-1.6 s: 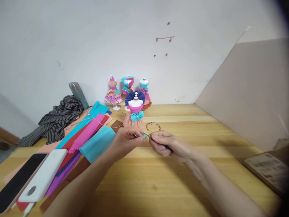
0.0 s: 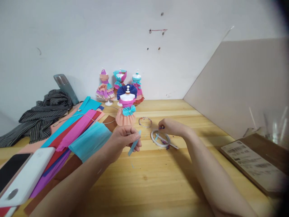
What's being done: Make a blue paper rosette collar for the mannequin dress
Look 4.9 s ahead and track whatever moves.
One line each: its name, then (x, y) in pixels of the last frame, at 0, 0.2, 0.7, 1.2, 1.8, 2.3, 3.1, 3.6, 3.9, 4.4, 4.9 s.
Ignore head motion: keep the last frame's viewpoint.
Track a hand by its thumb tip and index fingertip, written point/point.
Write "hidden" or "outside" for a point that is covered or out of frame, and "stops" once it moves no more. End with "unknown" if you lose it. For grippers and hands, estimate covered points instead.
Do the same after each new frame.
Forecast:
narrow light blue paper strip: (134, 144) (132, 143) (137, 138) (139, 134) (134, 134) (135, 135) (135, 135) (128, 157) (121, 168) (120, 163) (121, 159)
blue-handled thread snips: (162, 127) (162, 123) (150, 129) (150, 127) (150, 128) (148, 129) (148, 128) (141, 145) (127, 154) stops
left hand: (143, 134)/(138, 140) (142, 134)/(137, 139) (142, 135)/(137, 136) (142, 135)/(137, 143) (126, 127)/(125, 131) (137, 137)/(134, 142) (133, 140)/(125, 146) (92, 124)/(92, 126) unknown
right hand: (161, 131)/(162, 133) (157, 126)/(163, 130) (139, 131)/(145, 137) (140, 129)/(144, 133) (138, 130)/(144, 137) (136, 131)/(142, 137) (137, 130)/(144, 135) (130, 147)/(140, 152) (123, 156)/(126, 161) (121, 153)/(122, 158) (121, 156)/(125, 162)

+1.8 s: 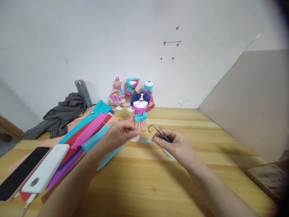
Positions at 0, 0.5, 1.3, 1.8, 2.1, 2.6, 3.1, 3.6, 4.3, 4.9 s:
narrow light blue paper strip: (146, 140) (148, 142) (147, 142) (138, 163) (130, 174) (129, 169) (130, 164) (137, 175) (135, 170) (139, 170)
blue-handled thread snips: (163, 136) (161, 137) (161, 136) (153, 153) (137, 161) (136, 158) (136, 160) (136, 164) (137, 160) (138, 157)
pink crepe paper sheet: (92, 130) (92, 130) (92, 130) (92, 130) (92, 130) (92, 130) (92, 130) (90, 130) (76, 129) (50, 127)
left hand: (139, 133)/(138, 136) (149, 144)/(146, 148) (145, 146)/(136, 151) (106, 126)/(105, 128) unknown
right hand: (151, 137)/(157, 144) (149, 137)/(155, 144) (150, 137)/(156, 142) (141, 154)/(151, 160) (132, 162)/(135, 168) (131, 159)/(131, 163) (130, 162)/(134, 168) (130, 163)/(137, 171) (135, 159)/(139, 163) (139, 158)/(137, 161)

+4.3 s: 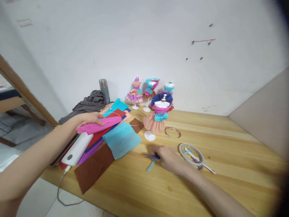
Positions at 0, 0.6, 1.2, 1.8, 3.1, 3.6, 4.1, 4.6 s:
narrow light blue paper strip: (151, 166) (155, 166) (156, 162) (155, 174) hidden hidden hidden hidden
blue-handled thread snips: (154, 157) (155, 154) (158, 147) (159, 149) (169, 146) (192, 139) (182, 148) (178, 151)
pink crepe paper sheet: (103, 120) (90, 115) (123, 134) (139, 139) (143, 141) (163, 159) (159, 166) (156, 164)
right hand: (152, 156)/(156, 160) (156, 155)/(154, 158) (151, 146)/(158, 153) (151, 154)/(155, 153) (163, 151)/(166, 152) (183, 147)/(186, 145) (175, 151)/(183, 154) (174, 153)/(178, 157)

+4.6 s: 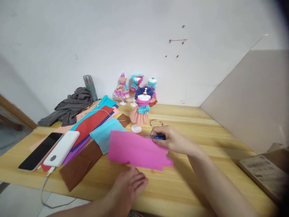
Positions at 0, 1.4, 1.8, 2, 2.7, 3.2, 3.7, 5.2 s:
blue-handled thread snips: (157, 137) (184, 125) (171, 124) (171, 124) (172, 123) (183, 127) (179, 128) (178, 129)
pink crepe paper sheet: (138, 151) (146, 146) (146, 146) (144, 145) (142, 143) (144, 143) (146, 144) (147, 144)
right hand: (154, 139)/(157, 142) (175, 127)/(175, 130) (164, 130)/(168, 133) (161, 130)/(168, 133) (161, 126)/(166, 130) (179, 131)/(176, 135) (177, 131)/(177, 138) (173, 133)/(177, 140)

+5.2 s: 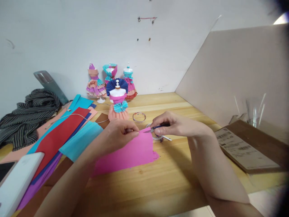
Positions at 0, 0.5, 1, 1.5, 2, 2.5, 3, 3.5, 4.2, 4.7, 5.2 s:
blue-handled thread snips: (158, 127) (157, 127) (158, 126) (157, 126) (156, 127) (156, 127) (154, 129) (153, 129) stops
right hand: (153, 134)/(158, 138) (153, 134)/(157, 139) (154, 134)/(153, 138) (153, 134)/(153, 137) (153, 134)/(156, 138) (152, 134)/(157, 139) (149, 135)/(155, 141) (148, 135)/(155, 140) stops

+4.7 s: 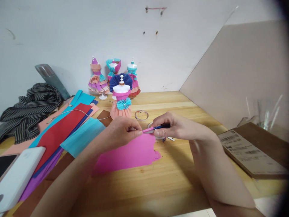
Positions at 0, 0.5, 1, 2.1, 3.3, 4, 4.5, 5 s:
blue-handled thread snips: (157, 128) (156, 127) (154, 127) (154, 128) (151, 129) (157, 120) (160, 121) (157, 123)
left hand: (139, 132)/(139, 139) (139, 134)/(137, 137) (131, 133)/(131, 138) (133, 134)/(133, 140) (132, 134)/(133, 140) (133, 135)/(131, 138) (133, 129)/(130, 135) (132, 131)/(143, 131)
right hand: (152, 135)/(157, 139) (151, 133)/(156, 139) (149, 134)/(152, 139) (149, 134)/(153, 139) (147, 136)/(152, 139) (146, 127)/(153, 129) (156, 127)/(155, 126) (152, 128)/(152, 129)

